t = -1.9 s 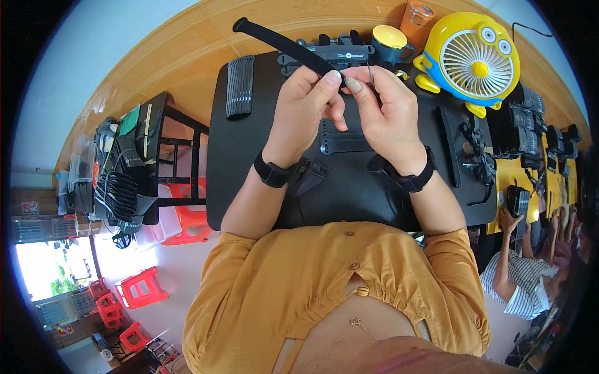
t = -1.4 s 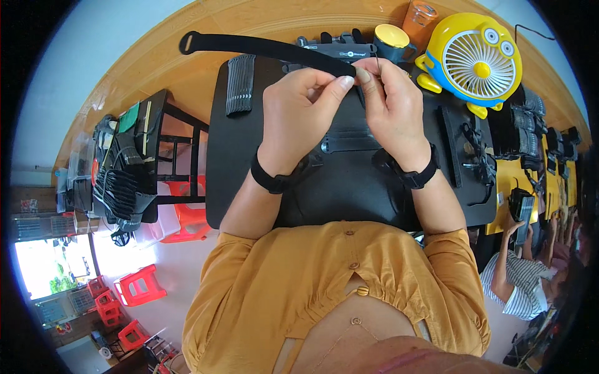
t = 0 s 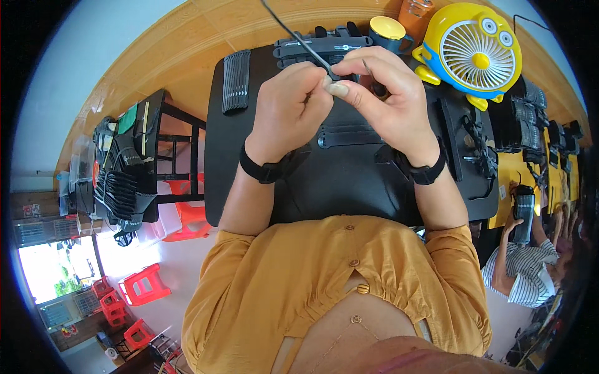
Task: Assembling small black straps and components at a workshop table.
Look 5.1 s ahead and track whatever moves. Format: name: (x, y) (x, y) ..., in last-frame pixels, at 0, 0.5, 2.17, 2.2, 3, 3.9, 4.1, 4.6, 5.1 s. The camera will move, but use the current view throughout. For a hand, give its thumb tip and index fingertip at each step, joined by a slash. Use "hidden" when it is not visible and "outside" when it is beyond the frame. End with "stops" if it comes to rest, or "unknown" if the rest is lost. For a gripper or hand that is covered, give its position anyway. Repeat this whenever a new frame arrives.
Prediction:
black hook-and-loop strap: (299, 40) (285, 54) (362, 70) (365, 66) hidden (377, 75) (385, 73) (342, 62) (389, 47)
black hook-and-loop strap: (299, 40) (285, 54) (358, 82) (360, 82) hidden (369, 126) (370, 137) (334, 100) (363, 85)
left hand: (325, 86)/(322, 86) (332, 88)/(329, 88) (352, 92)/(348, 109) (357, 97)/(347, 112) (342, 78)/(357, 83) (376, 127)/(390, 115) (376, 132)/(388, 126) (345, 78)/(354, 70) (363, 86)/(368, 87)
right hand: (340, 87)/(341, 72) (341, 78)/(340, 73) (369, 57)/(364, 54) (377, 52)/(371, 51) (354, 76)/(352, 59) (374, 45)/(367, 54) (383, 39)/(377, 46) (341, 83)/(340, 71) (393, 44)/(392, 52)

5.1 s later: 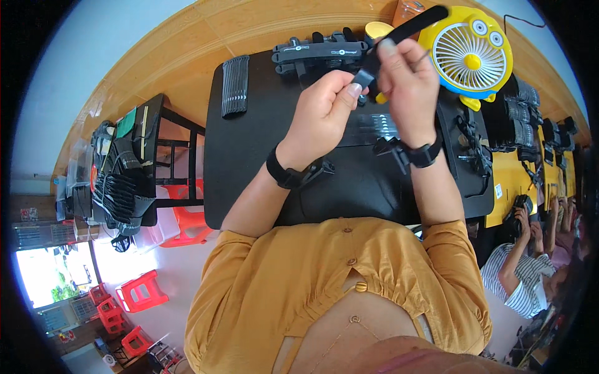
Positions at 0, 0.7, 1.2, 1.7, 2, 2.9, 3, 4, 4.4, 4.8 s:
black hook-and-loop strap: (384, 50) (358, 52) (425, 52) (476, 69) (403, 78) (365, 149) (364, 148) (361, 145) stops
black hook-and-loop strap: (358, 86) (335, 90) (355, 90) (280, 78) (306, 93) (317, 143) (316, 140) (310, 136) (312, 134) (305, 134)
yellow-handled awl: (388, 91) (379, 102) (432, 80) (464, 103) (412, 107) (426, 155) (427, 152) (423, 148) (422, 145) (422, 142)
left hand: (359, 87)/(363, 88) (346, 93)/(354, 81) (351, 84)/(358, 89) (285, 54)/(297, 60) (337, 74)/(345, 85) (327, 152)/(318, 155) (327, 151)/(317, 152) (321, 148)/(309, 152) (322, 147)/(309, 150) (317, 140)/(304, 146)
right hand: (387, 46)/(387, 54) (364, 61)/(350, 64) (437, 39)/(422, 36) (483, 63)/(473, 57) (414, 66)/(400, 59) (406, 146)/(407, 149) (407, 144)/(409, 147) (403, 143)/(407, 147) (404, 142)/(409, 147) (404, 141)/(408, 142)

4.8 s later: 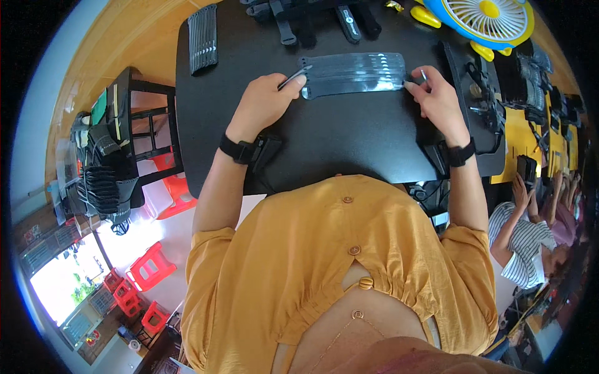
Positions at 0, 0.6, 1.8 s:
black hook-and-loop strap: (289, 79) (339, 114) (358, 93)
yellow-handled awl: (429, 88) (384, 126) (432, 102)
left hand: (304, 85)/(289, 93) (312, 90)/(317, 93) (313, 95)/(302, 100)
right hand: (408, 85)/(411, 86) (364, 133)/(366, 137) (408, 91)/(410, 95)

